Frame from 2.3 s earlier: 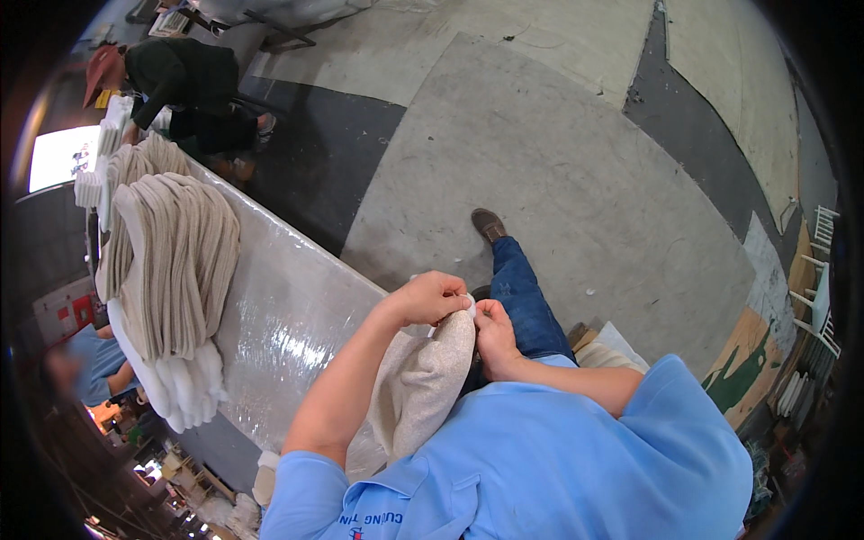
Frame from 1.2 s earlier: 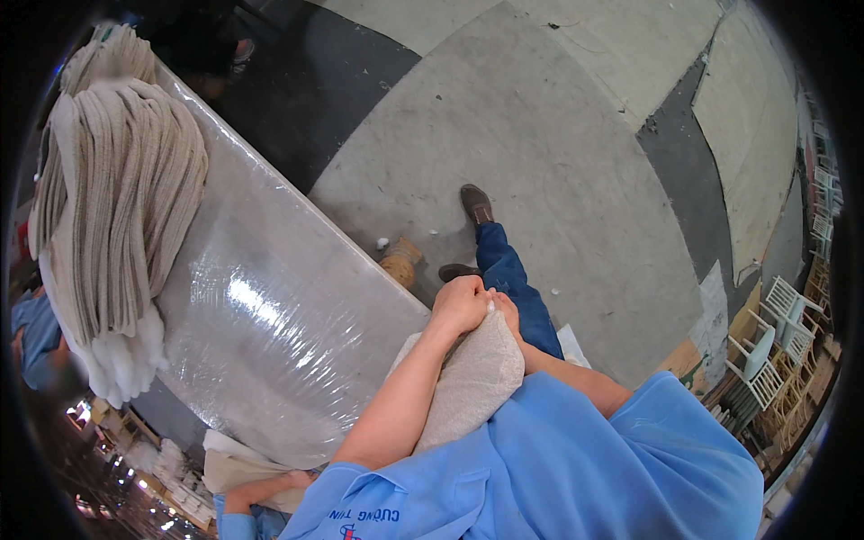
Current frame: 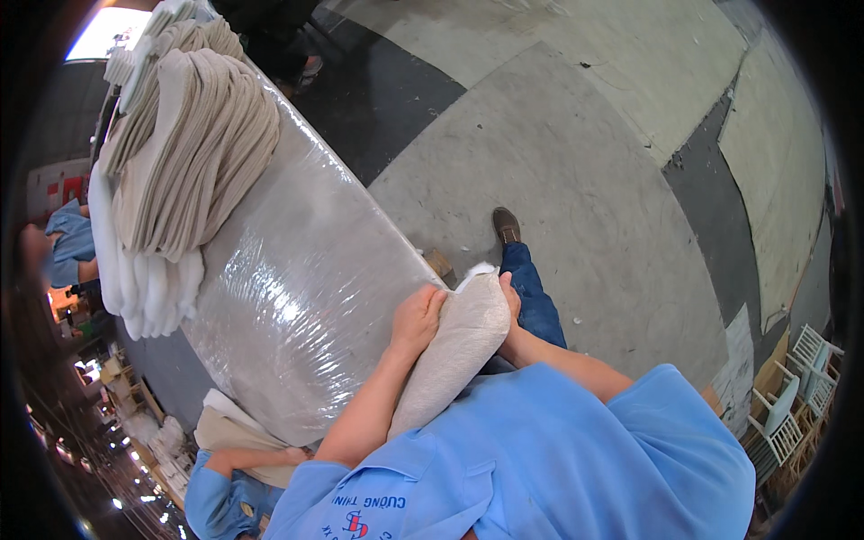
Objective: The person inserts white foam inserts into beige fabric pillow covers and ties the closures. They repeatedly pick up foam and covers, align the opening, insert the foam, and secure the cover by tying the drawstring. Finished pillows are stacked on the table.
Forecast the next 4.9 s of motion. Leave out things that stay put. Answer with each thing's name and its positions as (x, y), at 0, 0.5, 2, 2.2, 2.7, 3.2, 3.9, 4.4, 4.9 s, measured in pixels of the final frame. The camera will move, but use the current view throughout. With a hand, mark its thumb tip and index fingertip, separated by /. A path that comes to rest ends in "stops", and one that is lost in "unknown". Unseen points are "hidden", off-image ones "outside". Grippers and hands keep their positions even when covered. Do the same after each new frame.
beige pillow cover with foam insert: (452, 351) (458, 350) (366, 387) (265, 413) (398, 373) (445, 367) (447, 373) (467, 321) (471, 322)
left hand: (444, 292)/(438, 300) (449, 289)/(441, 295) (341, 440)/(343, 418) (273, 446)/(248, 431) (401, 430)/(392, 384) (453, 441)/(444, 387) (440, 323)/(446, 323) (441, 269)/(445, 279) (443, 264)/(445, 268)
right hand: (503, 271)/(482, 281) (486, 275)/(478, 279) (401, 304)/(399, 279) (386, 345)/(382, 323) (484, 263)/(474, 275) (495, 295)/(488, 285) (490, 342)/(485, 331) (489, 279)/(488, 284) (489, 256)/(476, 254)

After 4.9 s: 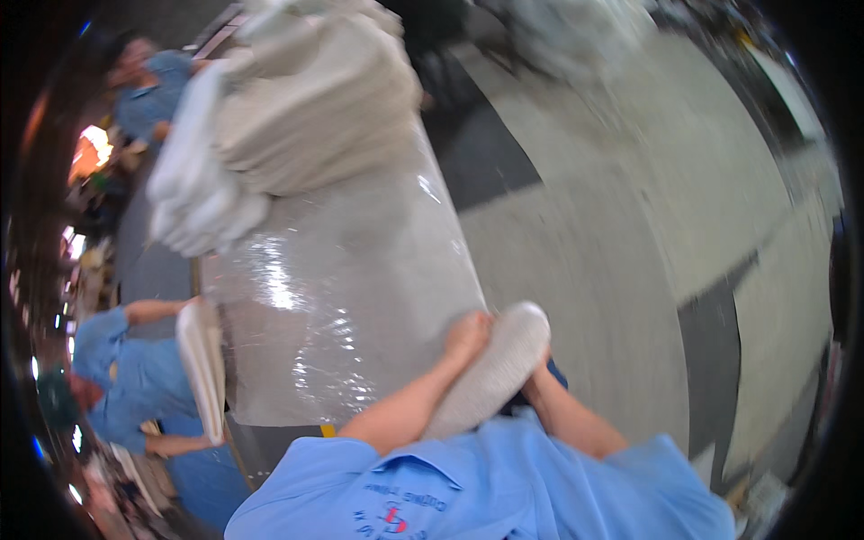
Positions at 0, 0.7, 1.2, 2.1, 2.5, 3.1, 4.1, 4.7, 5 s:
beige pillow cover with foam insert: (489, 375) (499, 371) (502, 375) (514, 384) (515, 383) (523, 386) (519, 385) stops
left hand: (490, 316)/(487, 321) (498, 312)/(489, 323) (502, 312)/(494, 322) (529, 329)/(526, 337) (531, 334)/(524, 346) (529, 347)/(521, 357) (516, 345)/(503, 357) (554, 306)/(548, 301) (577, 320)/(570, 315)
right hand: (526, 326)/(514, 321) (525, 337)/(511, 337) (515, 308)/(521, 309) (532, 325)/(536, 325) (534, 331)/(537, 338) (532, 347)/(531, 358) (521, 344)/(519, 355) (578, 329)/(560, 323) (589, 335)/(579, 322)

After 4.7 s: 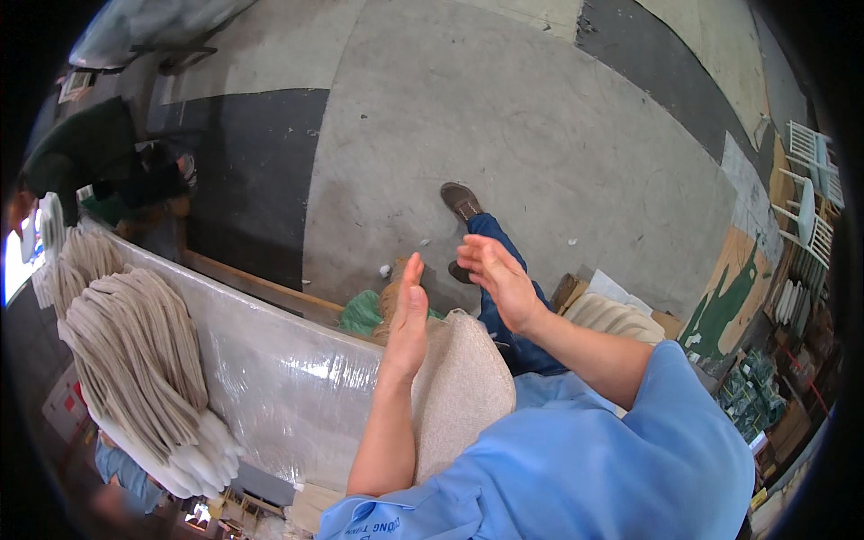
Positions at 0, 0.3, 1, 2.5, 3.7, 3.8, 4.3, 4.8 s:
beige pillow cover with foam insert: (459, 394) (464, 401) (455, 397) (463, 406) (402, 429) (397, 432) (381, 494) (298, 466)
left hand: (421, 284)/(419, 257) (461, 270)/(458, 240) (440, 315)/(441, 322) (491, 273)/(481, 249) (406, 458)/(378, 443) (411, 449)/(375, 430) (418, 438)/(427, 406) (263, 463)/(267, 423)
right hand: (480, 248)/(460, 248) (492, 271)/(472, 240) (471, 296)/(458, 310) (518, 272)/(489, 251) (476, 397)/(428, 372) (474, 383)/(428, 357) (434, 417)/(390, 394) (398, 502)/(340, 460)

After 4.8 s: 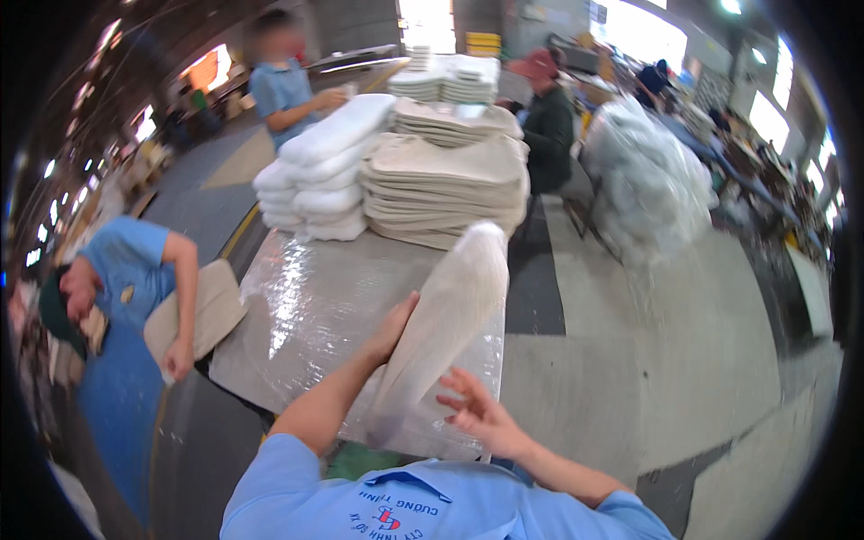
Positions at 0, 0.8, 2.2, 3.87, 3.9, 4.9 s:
beige pillow cover with foam insert: (439, 331) (450, 446) (439, 431) (452, 477) (450, 473) (488, 447)
left hand: (415, 294)/(432, 306) (487, 422)/(488, 421) (515, 436)/(507, 431) (504, 446)/(497, 443) (504, 443)/(498, 440) (483, 415)/(463, 410)
right hand: (459, 412)/(464, 368) (516, 458)/(503, 450) (499, 447)/(493, 443) unknown

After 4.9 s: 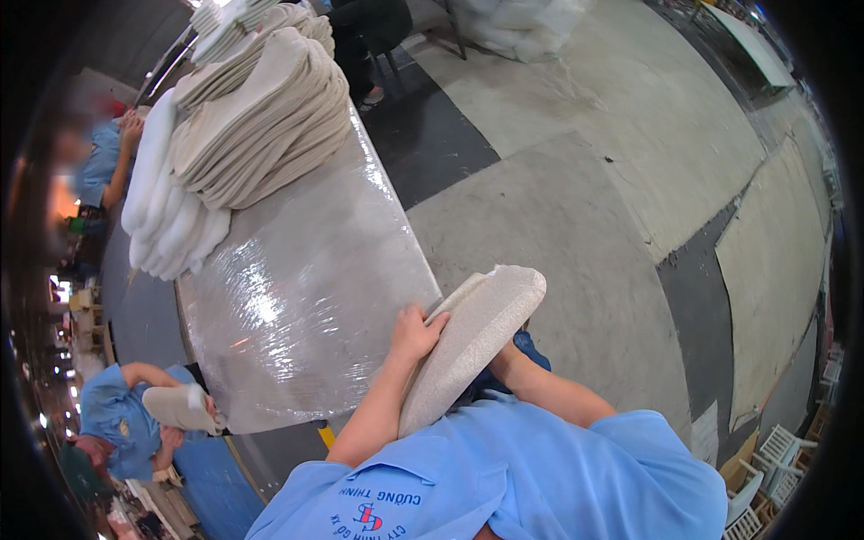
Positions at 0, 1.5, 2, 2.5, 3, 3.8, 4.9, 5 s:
beige pillow cover with foam insert: (468, 340) (461, 337) (436, 354) (393, 386) (412, 349) (408, 353) (417, 382) (416, 380)
left hand: (442, 314)/(421, 318) (438, 291)/(427, 302) (405, 358)/(396, 340) (398, 435)/(385, 414) (406, 400)/(416, 391) (398, 401)/(399, 379) (384, 424)/(378, 406) (381, 418)/(375, 398)
right hand: (497, 308)/(479, 301) (486, 301)/(474, 301) (491, 309)/(478, 312) (393, 339)/(389, 326) (373, 344)/(377, 338) (363, 343)/(378, 340) (375, 387)/(384, 371) (376, 390)/(387, 372)

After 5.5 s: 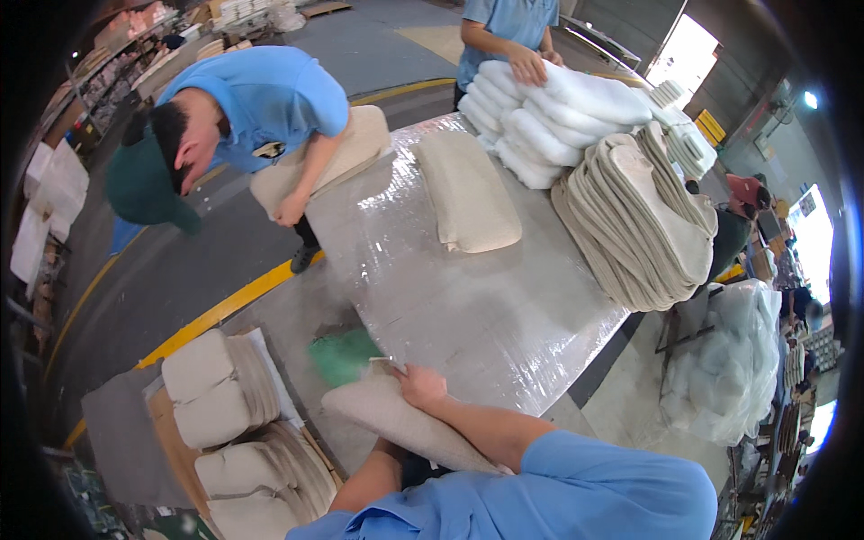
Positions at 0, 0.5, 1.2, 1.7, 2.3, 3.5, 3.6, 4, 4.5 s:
beige pillow cover with foam insert: (405, 423) (449, 416) (431, 425) (454, 418) (456, 398) (431, 398) (433, 381) (485, 368) (481, 375)
left hand: (385, 393)/(403, 383) (392, 387)/(413, 374) (405, 389)/(426, 382) (385, 379)/(405, 363) (434, 407)/(448, 406) (400, 385)/(422, 393) (397, 371)/(418, 371) (466, 379)/(467, 393) (470, 389)/(464, 400)
right hand: (392, 371)/(407, 376) (428, 369)/(438, 372) (405, 383)/(406, 379) (427, 377)/(421, 371) (433, 368)/(443, 377) (430, 358)/(437, 363) (438, 349)/(440, 363) (504, 352)/(492, 363) (503, 380)/(495, 387)

